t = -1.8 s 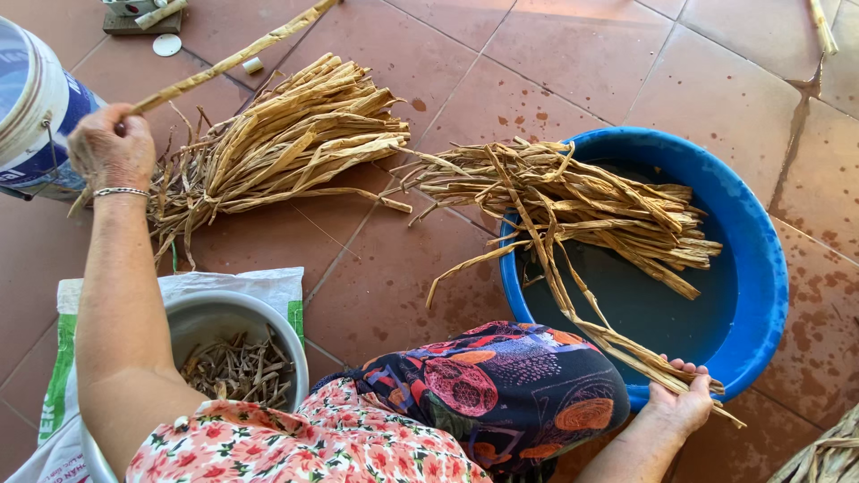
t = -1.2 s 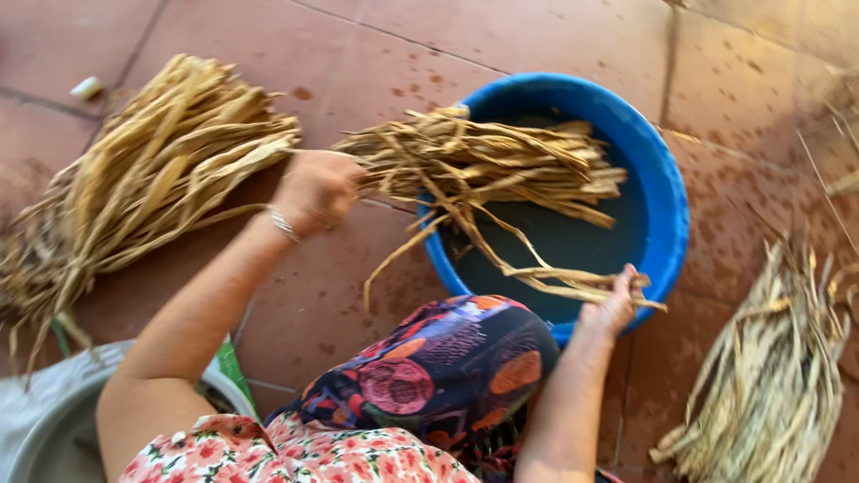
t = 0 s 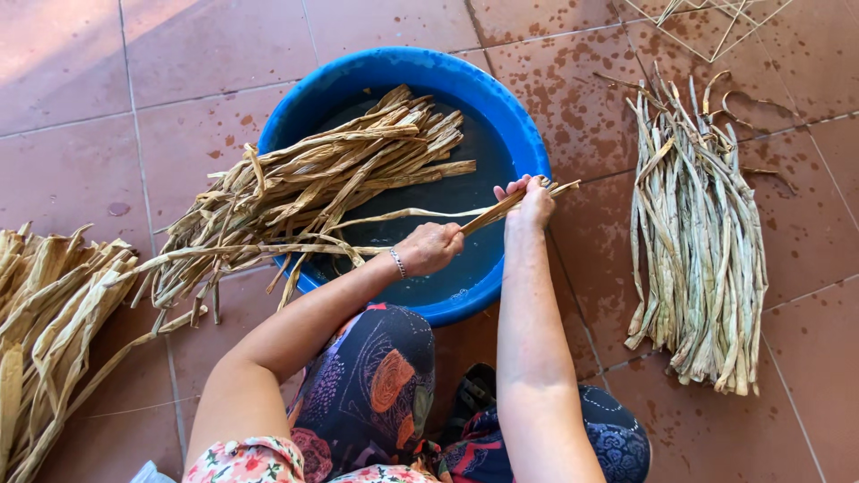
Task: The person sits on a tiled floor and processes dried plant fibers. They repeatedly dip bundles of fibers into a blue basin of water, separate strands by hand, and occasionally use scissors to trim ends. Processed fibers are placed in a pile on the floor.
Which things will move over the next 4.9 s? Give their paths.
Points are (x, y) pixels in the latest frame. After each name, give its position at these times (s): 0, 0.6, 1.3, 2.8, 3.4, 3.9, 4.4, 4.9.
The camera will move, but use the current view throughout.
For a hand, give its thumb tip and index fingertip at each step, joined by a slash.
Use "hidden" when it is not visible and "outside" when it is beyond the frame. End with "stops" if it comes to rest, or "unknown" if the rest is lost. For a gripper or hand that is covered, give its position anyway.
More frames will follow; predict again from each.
handful of dried fiber stalks: (450, 225) (461, 226) (419, 277) (423, 276) (449, 242) (473, 234) (479, 212) (418, 284)
long thin dried stalk: (416, 248) (435, 249) hidden hidden hidden hidden hidden hidden
left hand: (458, 237)/(452, 249) (394, 267)/(388, 266) (393, 230)/(391, 233) (449, 216)/(451, 220) (453, 235)/(450, 245) (437, 248)/(430, 251) (416, 232)/(416, 209) (365, 195)/(362, 193)
right hand: (539, 174)/(531, 179) (613, 181)/(599, 182) (462, 207)/(464, 214) (453, 209)/(448, 208) (504, 192)/(506, 194) (591, 191)/(590, 193) (595, 164)/(584, 166) (449, 211)/(449, 212)

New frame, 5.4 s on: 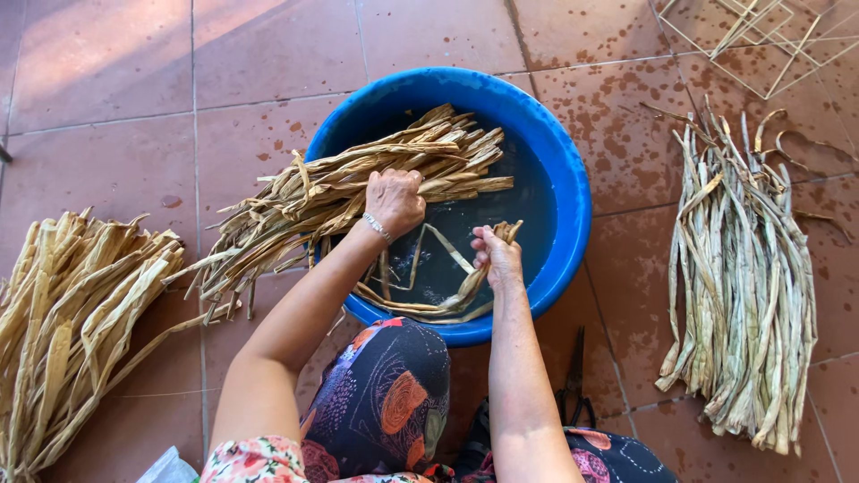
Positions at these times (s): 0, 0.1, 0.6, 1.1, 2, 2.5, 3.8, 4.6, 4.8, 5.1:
handful of dried fiber stalks: (450, 303) (449, 297) (449, 298) (455, 293) (528, 262) (508, 246) (445, 292) (469, 271) (507, 250) (527, 246)
left hand: (413, 198)/(411, 192) (424, 212)/(421, 208) (457, 256)/(464, 250) (487, 244)/(477, 247) (446, 282)/(436, 285) (442, 277)/(443, 234) (467, 237)/(462, 236) (480, 246)/(470, 250) (472, 257)/(466, 258) (441, 259)/(434, 258)
right hand: (484, 225)/(477, 229) (486, 223)/(475, 222) (483, 231)/(486, 232) (500, 221)/(498, 222) (670, 234)/(664, 238) (607, 203)/(603, 204) (490, 220)/(484, 216) (539, 208)/(542, 210) (612, 202)/(617, 206) (669, 211)/(670, 214)

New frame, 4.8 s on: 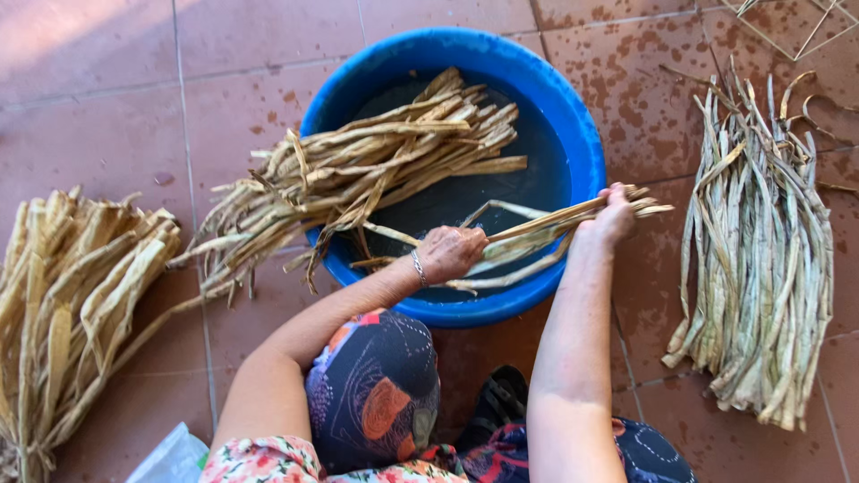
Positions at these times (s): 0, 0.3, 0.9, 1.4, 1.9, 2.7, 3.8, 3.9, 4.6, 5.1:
handful of dried fiber stalks: (517, 241) (538, 238) (474, 271) (446, 292) (445, 290) (461, 286) (462, 284) (460, 286) (457, 289) (448, 297)
flat dried stalk: hidden hidden hidden hidden hidden (247, 131) (195, 133) (184, 91) (440, 248) (449, 224)
left hand: (482, 252)/(475, 253) (450, 254)/(443, 253) (423, 283)/(428, 274) (412, 160)/(410, 155) (453, 222)/(450, 222) (257, 151)/(262, 141) (191, 127)/(190, 120) (198, 97)/(195, 79) (414, 259)/(420, 252) (460, 232)/(456, 220)
right hand: (625, 189)/(630, 193) (684, 197)/(685, 200) (505, 198)/(505, 202) (494, 214)/(493, 234) (482, 210)/(481, 210) (511, 208)/(508, 212) (501, 214)/(499, 218) (502, 213)/(499, 218) (514, 218)/(514, 218) (490, 215)/(488, 220)

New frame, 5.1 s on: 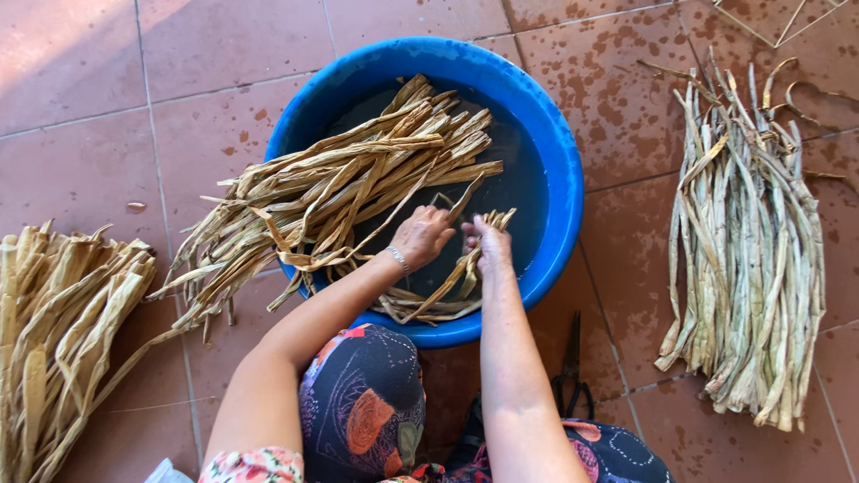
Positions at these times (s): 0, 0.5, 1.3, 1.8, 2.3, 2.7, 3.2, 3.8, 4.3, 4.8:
handful of dried fiber stalks: (440, 298) (448, 287) (449, 287) (487, 249) (534, 244) (596, 224) (562, 223) (473, 226) (493, 220) (545, 201)
flat dried stalk: (436, 225) (433, 246) hidden hidden hidden hidden hidden hidden hidden hidden
left hand: (448, 233)/(443, 221) (462, 242)/(452, 232) (473, 220)/(477, 227) (487, 238)/(480, 247) (480, 262)/(473, 261) (428, 255)/(427, 250) (427, 262)/(430, 255) (407, 272)/(403, 201) (414, 262)/(396, 233) (555, 230)/(553, 202)
right hand: (478, 214)/(476, 219) (479, 214)/(476, 213) (482, 210)/(478, 211) (553, 184)/(546, 189) (658, 200)/(651, 204) (783, 177)/(761, 183) (713, 181)/(697, 183) (525, 183)/(543, 178) (541, 166)/(547, 159) (640, 123)/(633, 124)

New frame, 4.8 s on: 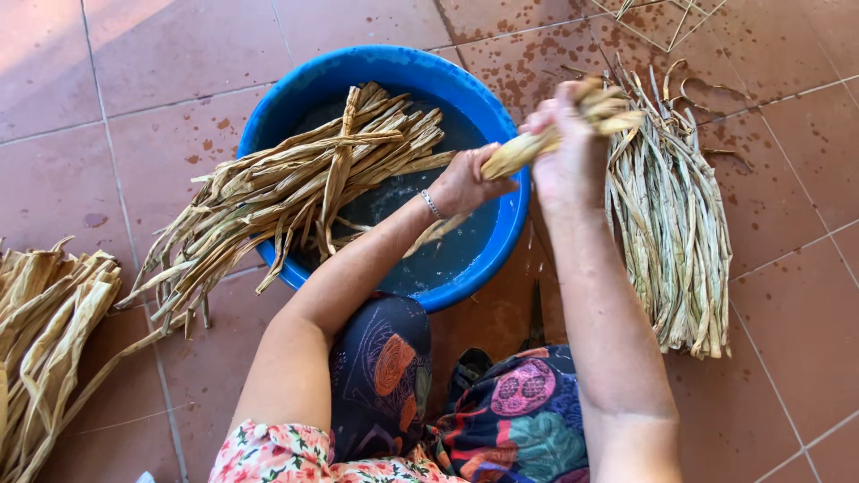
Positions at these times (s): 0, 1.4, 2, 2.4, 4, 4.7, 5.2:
handful of dried fiber stalks: (503, 161) (669, 216) (671, 223) (693, 230) (662, 253) (802, 194) (846, 157)
left hand: (513, 190)/(509, 168) (471, 201)/(469, 193) (424, 216)/(426, 191) (491, 243)/(489, 217) (450, 229)/(450, 225) (489, 153)/(487, 153) (592, 135)/(590, 136)
right hand: (572, 84)/(567, 86) outside outside outside unknown

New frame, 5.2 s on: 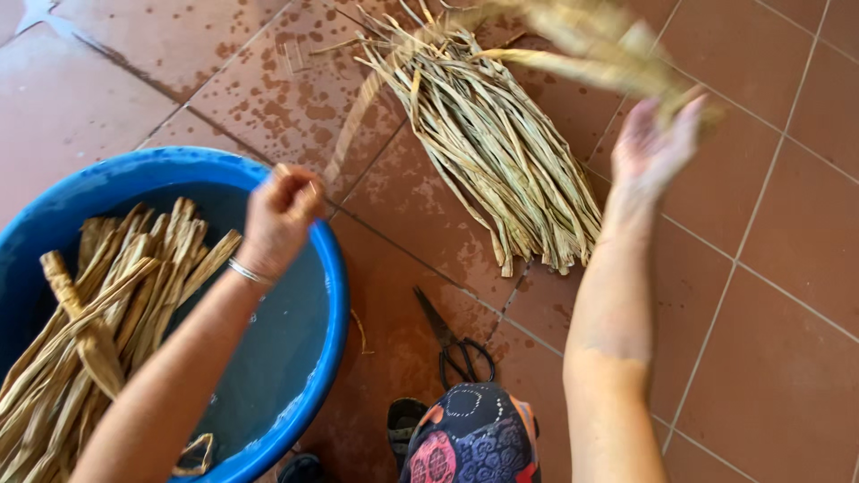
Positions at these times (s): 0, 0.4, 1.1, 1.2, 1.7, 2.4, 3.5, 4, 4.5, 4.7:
handful of dried fiber stalks: (577, 40) (521, 165) stops
black scissors: (452, 342) (452, 342) (450, 336) (446, 334) (456, 327) (462, 300) (482, 271) (481, 267) (493, 158) (486, 198)
left hand: (316, 190)/(315, 191) (390, 267)/(391, 269) (411, 281)/(411, 283) (409, 281)/(409, 283) (405, 278)/(405, 282) (402, 284)/(402, 280) (439, 227)/(439, 212) (424, 228)/(422, 228) (340, 309)/(345, 309) (328, 312)/(327, 306)
right hand: (694, 111)/(692, 95) (586, 191)/(582, 193) (461, 370)/(469, 344) (459, 367)/(468, 341) (467, 338)/(446, 324) (456, 307)/(454, 298) (487, 272)/(488, 292) (476, 272)/(479, 265) (481, 169)/(495, 169) (471, 194)/(486, 188)

